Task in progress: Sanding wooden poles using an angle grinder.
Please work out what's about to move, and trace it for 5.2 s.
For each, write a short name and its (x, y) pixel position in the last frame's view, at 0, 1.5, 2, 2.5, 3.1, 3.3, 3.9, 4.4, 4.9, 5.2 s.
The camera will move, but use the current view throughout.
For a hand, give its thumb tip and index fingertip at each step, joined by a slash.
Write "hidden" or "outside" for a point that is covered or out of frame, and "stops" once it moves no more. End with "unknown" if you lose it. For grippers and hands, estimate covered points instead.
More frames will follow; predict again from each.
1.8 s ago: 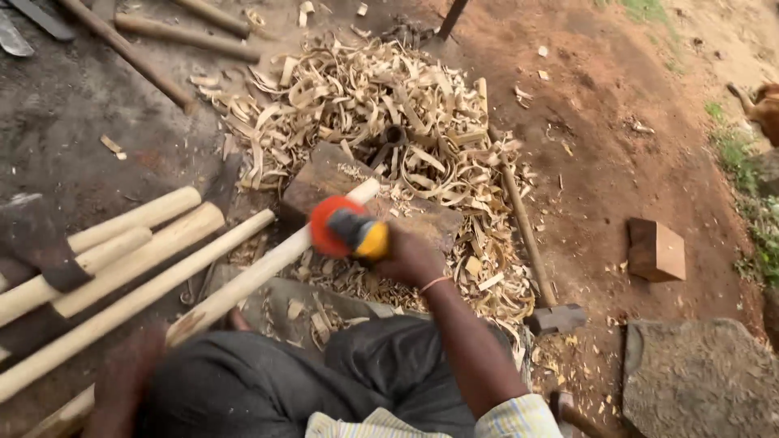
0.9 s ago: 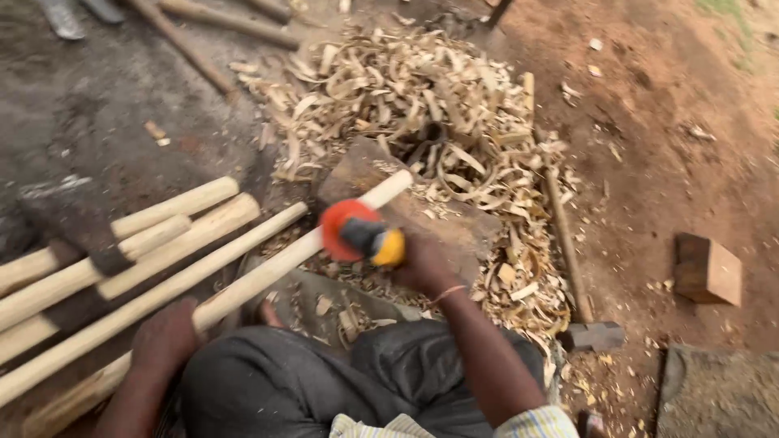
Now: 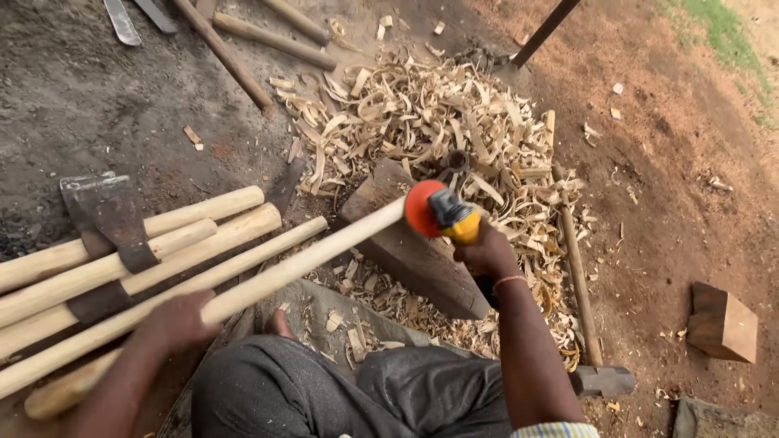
yellow angle grinder with orange disc: (461, 226) (516, 257) (505, 267) (423, 273) (427, 271) (475, 245) (474, 249) (429, 260) (424, 269) (481, 237)
long pale wooden pole: (237, 298) hidden (369, 240) (380, 246) (375, 247) (379, 247) (376, 252) (360, 253) stops
right hand: (453, 257)/(464, 227) (505, 281)/(526, 251) (488, 292)/(506, 257) (427, 304)/(437, 262) (429, 298)/(438, 254) (458, 272)/(467, 247) (464, 278)/(472, 247) (429, 284)/(435, 249) (425, 294)/(429, 262) (470, 263)/(478, 243)

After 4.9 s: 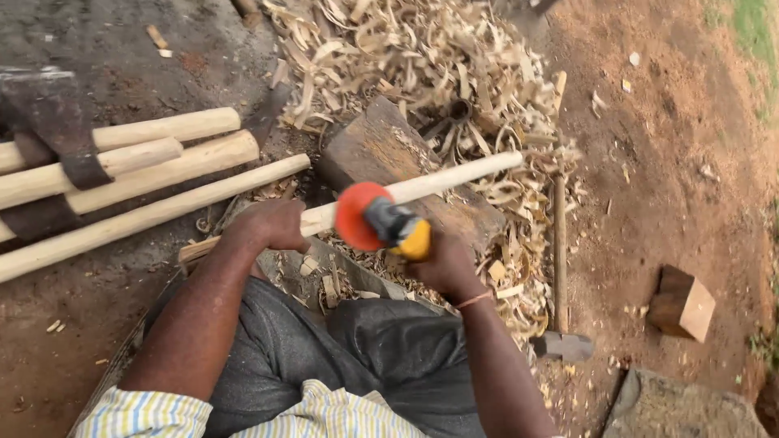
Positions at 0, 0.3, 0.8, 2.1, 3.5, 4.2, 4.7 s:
yellow angle grinder with orange disc: (411, 238) (475, 214) (425, 234) (452, 220) (476, 215) (475, 213) (471, 218)
right hand: (409, 264)/(418, 232) (459, 239)/(470, 220) (415, 264)/(427, 229) (428, 241)/(445, 216) (459, 236)/(474, 213) (458, 235)/(466, 214) (455, 241)/(465, 216)

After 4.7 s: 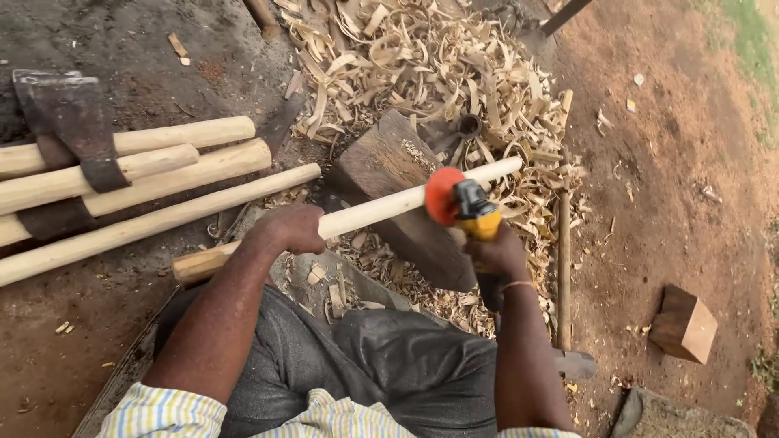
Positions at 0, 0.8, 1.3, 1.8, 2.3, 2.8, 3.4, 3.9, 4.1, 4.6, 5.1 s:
yellow angle grinder with orange disc: (480, 225) (452, 232) (483, 217) (469, 225) (433, 235) (425, 242) (430, 242) (472, 218) (418, 246) (444, 231) (485, 210)
long pale wooden pole: (349, 219) (348, 216) (346, 219) (344, 219) (342, 214) (340, 217) (334, 223) (335, 217) (331, 218) stops
right hand: (463, 248)/(473, 223) (437, 252)/(446, 225) (465, 244)/(477, 220) (451, 249)/(461, 220) (419, 262)/(430, 227) (412, 260)/(428, 231) (419, 262)/(433, 232) (456, 243)/(469, 218) (404, 263)/(420, 232) (425, 250)/(442, 220) (470, 237)/(479, 216)

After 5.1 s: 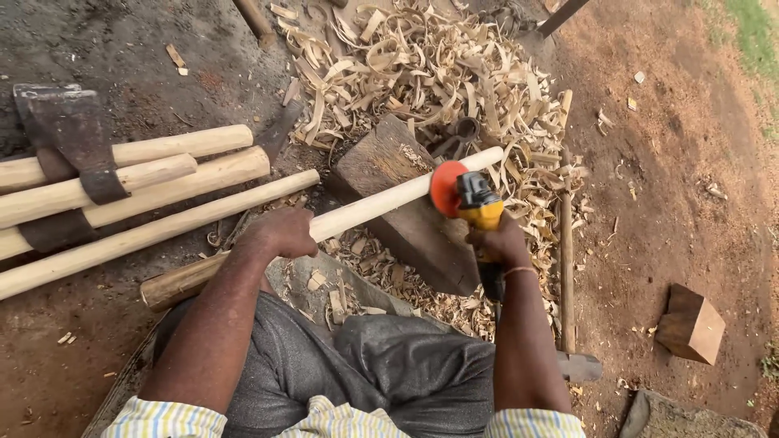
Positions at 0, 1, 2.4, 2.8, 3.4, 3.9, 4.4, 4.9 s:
yellow angle grinder with orange disc: (482, 214) (415, 239) (448, 219) (433, 230) (452, 222) (468, 212) (452, 208) (416, 238)
long pale wooden pole: (326, 225) (312, 226) (315, 232) (315, 221) (305, 229) (296, 235) (288, 239) (272, 246)
left hand: (309, 256)/(303, 233) (302, 258)/(295, 208) (302, 238)/(295, 222) (295, 246)/(292, 221) (303, 260)/(294, 211) (293, 267)/(288, 208) (292, 273)/(286, 207) (276, 279)/(269, 244)
right hand: (467, 241)/(476, 220) (408, 268)/(417, 228) (441, 255)/(443, 218) (417, 257)/(428, 224) (435, 249)/(444, 222) (454, 240)/(463, 218) (438, 238)/(444, 216) (403, 264)/(415, 228)

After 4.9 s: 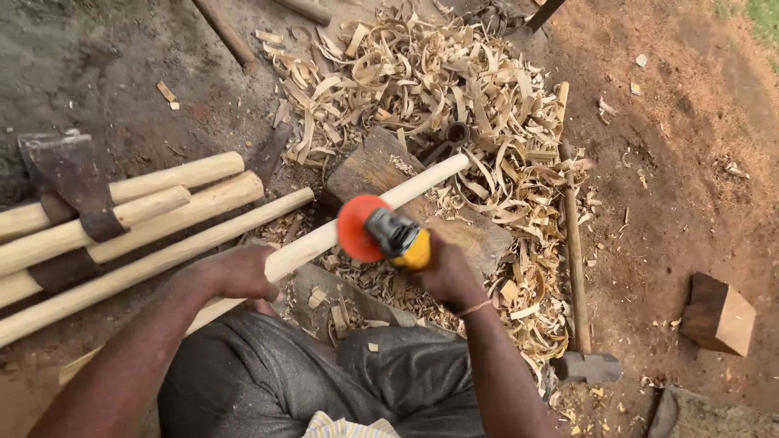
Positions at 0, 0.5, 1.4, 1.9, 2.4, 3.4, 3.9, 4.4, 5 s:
yellow angle grinder with orange disc: (413, 248) (414, 243) (539, 315) (498, 330) (503, 319) (503, 323) (436, 254) (475, 244) (473, 236)
long pale wooden pole: (274, 266) (274, 259) (300, 245) outside (193, 204) (275, 257) (288, 260) (281, 269) (270, 272)
left hand: (279, 298)/(272, 264) (275, 288)/(269, 263) (342, 240)/(335, 220) (328, 90)/(298, 12) outside (247, 289)/(230, 256) (277, 288)/(273, 260) (276, 295)/(271, 272) (270, 299)/(268, 269)
right hand: (401, 275)/(411, 238) (399, 265)/(411, 235) (532, 329)/(530, 306) (503, 330)/(487, 316) (505, 327)/(487, 305) (501, 325)/(492, 304) (426, 287)/(445, 254) (460, 272)/(472, 247) (458, 261)/(471, 237)

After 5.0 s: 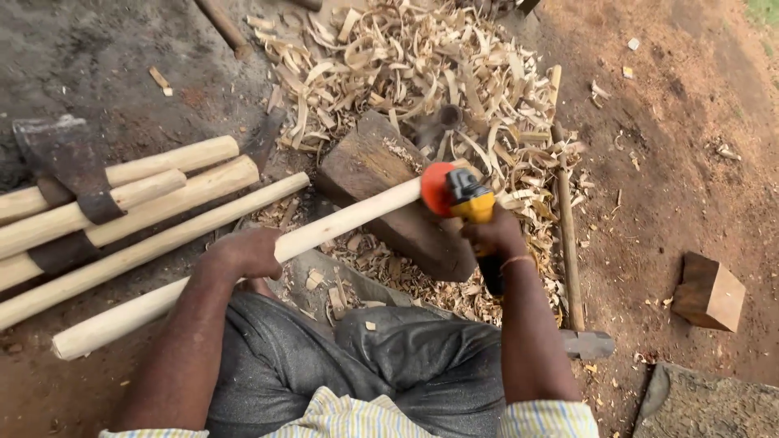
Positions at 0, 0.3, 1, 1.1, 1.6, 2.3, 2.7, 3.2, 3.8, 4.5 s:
yellow angle grinder with orange disc: (475, 208) (412, 233) (398, 225) (419, 213) (391, 225) (389, 216) (428, 198) (446, 189) stops
long pale wooden pole: (278, 251) (269, 252) (254, 254) (254, 254) (249, 250) (247, 250) (255, 249) stops
left hand: (279, 275)/(276, 248) (278, 270)/(271, 242) (261, 275)/(256, 247) (258, 276)/(256, 248) (256, 276)/(253, 240) (255, 270)/(252, 238) (259, 271)/(252, 239) (261, 267)/(259, 247) (271, 269)/(266, 248) (274, 265)/(268, 241)
right hand: (460, 234)/(473, 210) (410, 250)/(422, 222) (397, 254)/(410, 209) (414, 245)/(424, 210) (387, 251)/(400, 214) (390, 244)/(403, 205) (421, 226)/(431, 204) (433, 218)/(444, 191) stops

